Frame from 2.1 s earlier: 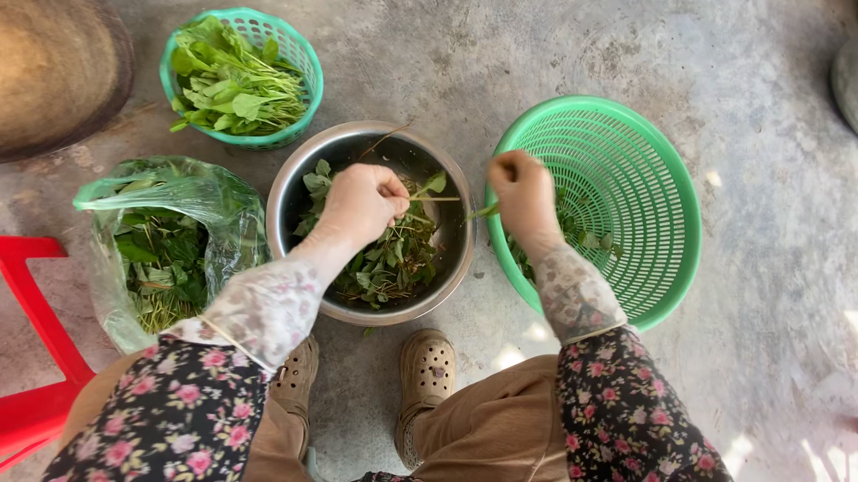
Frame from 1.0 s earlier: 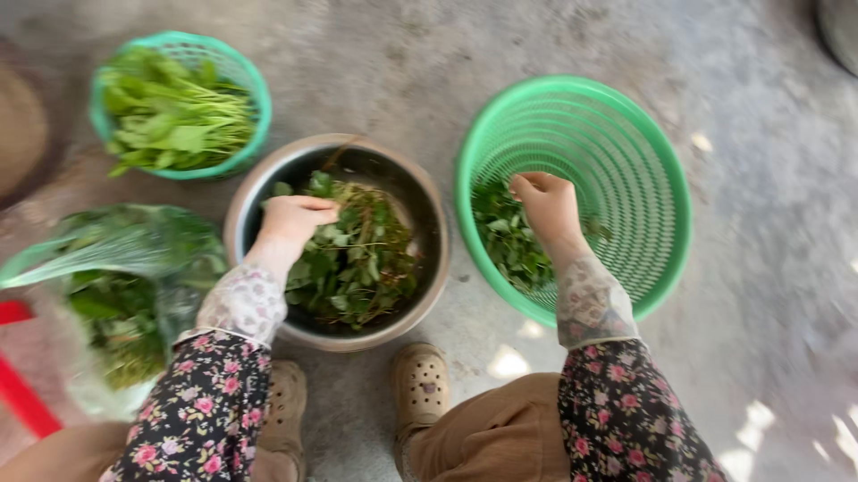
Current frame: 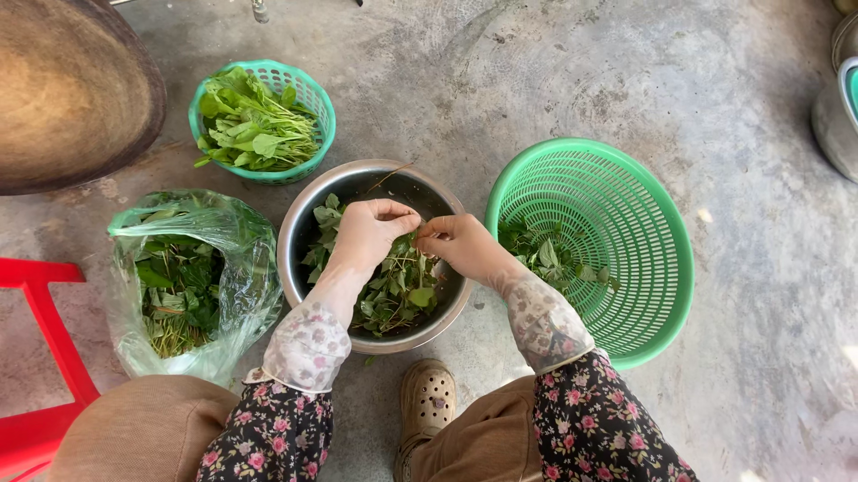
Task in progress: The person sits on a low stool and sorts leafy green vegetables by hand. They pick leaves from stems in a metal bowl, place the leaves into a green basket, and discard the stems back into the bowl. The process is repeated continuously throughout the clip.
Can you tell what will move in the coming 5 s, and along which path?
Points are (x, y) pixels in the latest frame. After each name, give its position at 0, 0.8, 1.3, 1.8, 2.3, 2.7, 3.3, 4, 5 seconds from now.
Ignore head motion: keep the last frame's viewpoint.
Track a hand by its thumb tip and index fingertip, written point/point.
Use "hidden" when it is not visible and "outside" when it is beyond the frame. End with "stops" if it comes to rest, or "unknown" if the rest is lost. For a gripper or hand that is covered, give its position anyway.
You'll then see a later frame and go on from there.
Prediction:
bunch of leafy green stems: hidden hidden hidden hidden (381, 280) (353, 269) (377, 231) (363, 205) (396, 221)
left hand: (418, 219)/(416, 214) (398, 210)/(399, 213) (417, 226)/(420, 227) (385, 264)/(387, 265) (391, 308)/(391, 311) (358, 283)/(353, 292) (389, 158)/(378, 164) (310, 96)/(328, 116) (412, 186)/(409, 183)
right hand: (421, 245)/(417, 242) (452, 214)/(445, 211) (468, 233)/(464, 232) (510, 254)/(514, 251) (402, 254)/(419, 256) (406, 244)/(406, 246) (406, 215)/(404, 212) (485, 175)/(476, 176) (456, 187)/(456, 181)

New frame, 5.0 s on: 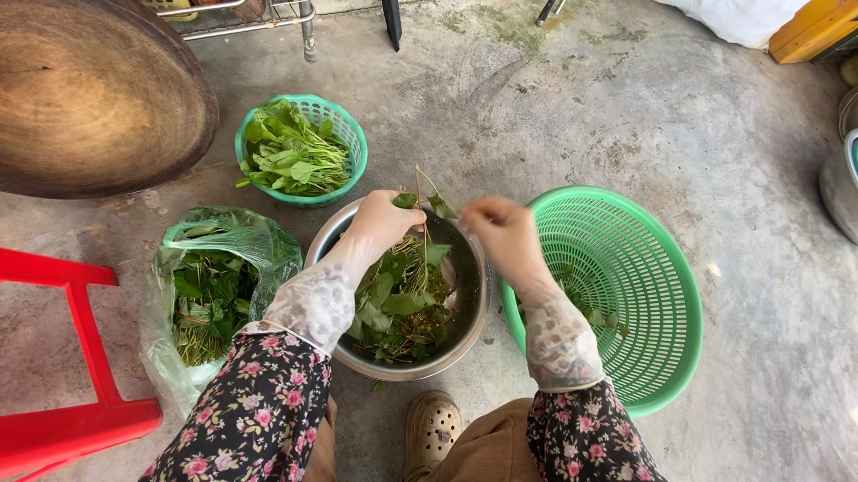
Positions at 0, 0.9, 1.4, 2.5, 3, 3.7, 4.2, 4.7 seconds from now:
left hand: (423, 216)/(421, 213) (410, 199)/(405, 198) (425, 211)/(424, 210) (432, 211)/(442, 221) (423, 208)/(423, 208) (436, 216)/(424, 214) (427, 201)/(425, 203) (407, 183)/(403, 186)
right hand: (464, 218)/(463, 213) (443, 242)/(440, 238) (458, 227)/(457, 228) (430, 232)/(426, 228) (455, 224)/(452, 222) (434, 247)/(433, 249) (462, 219)/(456, 220) (466, 233)/(458, 232)

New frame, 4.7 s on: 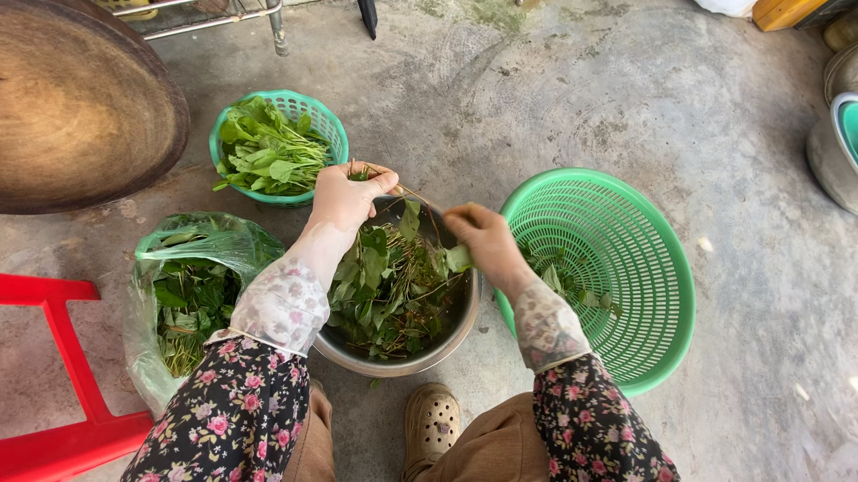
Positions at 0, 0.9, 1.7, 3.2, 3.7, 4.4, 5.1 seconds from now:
bunch of leafy green stems: (389, 238) (394, 274) (395, 251) (401, 255) (397, 253) (399, 253) (416, 252)
left hand: (393, 178)/(389, 181) (434, 221)/(427, 237) (391, 191)/(404, 202) (411, 207)/(408, 203) (411, 213)/(406, 213) (417, 201)/(413, 200) (440, 218)/(438, 216)
right hand: (456, 226)/(448, 225) (489, 209)/(478, 213) (444, 214)/(441, 212) (421, 243)/(421, 244) (445, 239)/(442, 238) (438, 233)/(427, 231) (469, 230)/(466, 228)

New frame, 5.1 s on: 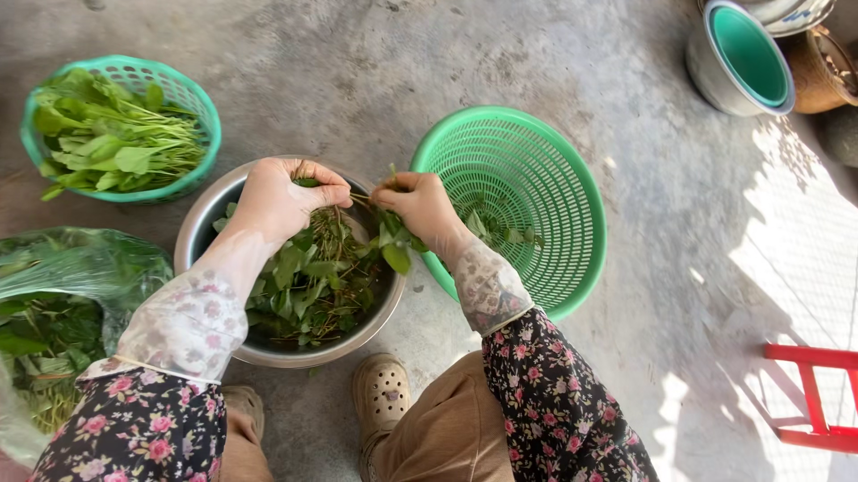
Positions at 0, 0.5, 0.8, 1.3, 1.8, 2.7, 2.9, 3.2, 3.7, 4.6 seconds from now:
bunch of leafy green stems: (328, 234) (330, 234) (331, 228) (303, 226) (300, 229) (308, 249) (301, 243) (308, 233) stops
handful of plucked green leaves: hidden hidden (391, 221) (385, 195) (370, 194) hidden hidden hidden hidden hidden
left hand: (346, 192)/(343, 191) (339, 182)/(338, 186) (341, 178)/(337, 183) (307, 164)/(309, 167) (296, 157)/(299, 159) (291, 161)/(321, 189) (270, 146)/(306, 169) (305, 170)/(312, 174) (308, 176)/(315, 180) (308, 193)/(320, 200)
right hand: (384, 198)/(382, 196) (472, 215)/(475, 206) (386, 213)/(378, 209) (381, 176)/(372, 178) (358, 194)/(354, 193) (305, 221)/(313, 215) (298, 235)/(304, 230) (318, 219)/(320, 218) (336, 213)/(338, 207) (349, 206)/(343, 193)

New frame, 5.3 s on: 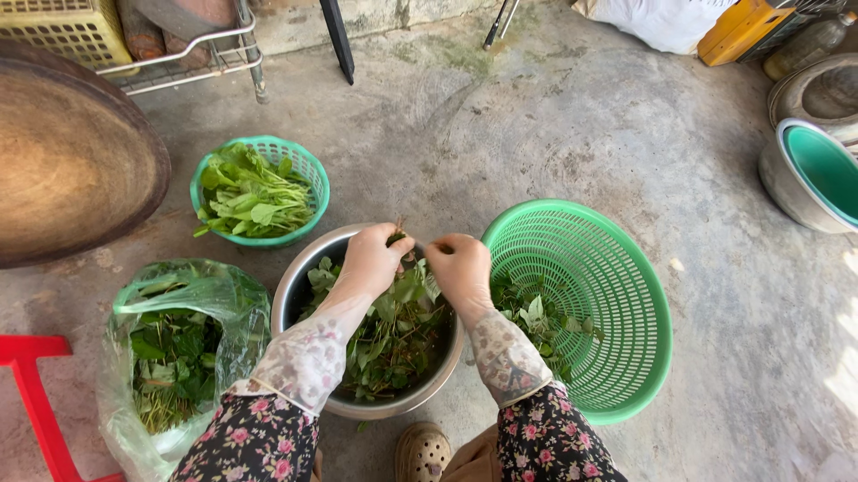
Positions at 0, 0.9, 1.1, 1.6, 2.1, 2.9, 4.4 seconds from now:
bunch of leafy green stems: (399, 284) (380, 274) (375, 272) (382, 270) (374, 273) (376, 265) (406, 272)
handful of plucked green leaves: hidden hidden (430, 268) (431, 278) (464, 253) (406, 277) (446, 295)
left hand: (410, 241)/(406, 246) (384, 223)/(383, 235) (380, 216)/(382, 228) (374, 213)/(379, 222) (376, 209)/(385, 216) (363, 205)/(374, 209) (410, 227)/(407, 225)
right hand: (433, 248)/(434, 245) (409, 260)/(409, 254) (438, 238)/(435, 235) (419, 257)/(416, 251) (474, 223)/(469, 221) (379, 291)/(387, 278) (434, 282)/(427, 276)

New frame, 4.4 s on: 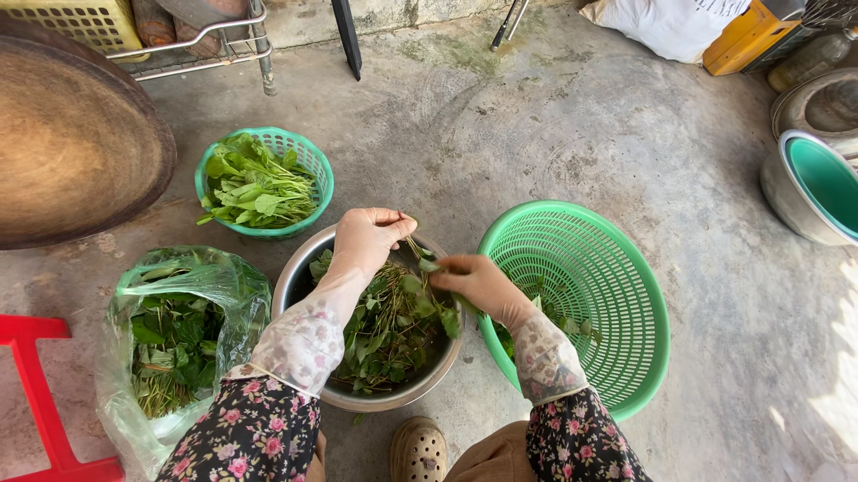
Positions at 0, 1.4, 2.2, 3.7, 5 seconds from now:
bunch of leafy green stems: (409, 268) (408, 270) (411, 266) (411, 255) (388, 337)
handful of plucked green leaves: (449, 292) (444, 290) (476, 257) (435, 275) (527, 314)
left hand: (414, 224)/(411, 222) (413, 227)/(408, 225) (397, 213)/(396, 215) (409, 224)/(406, 227) (398, 345)/(388, 346)
right hand: (437, 279)/(430, 272) (437, 264)/(433, 259) (479, 231)/(471, 232) (423, 281)/(421, 267) (529, 302)/(531, 299)

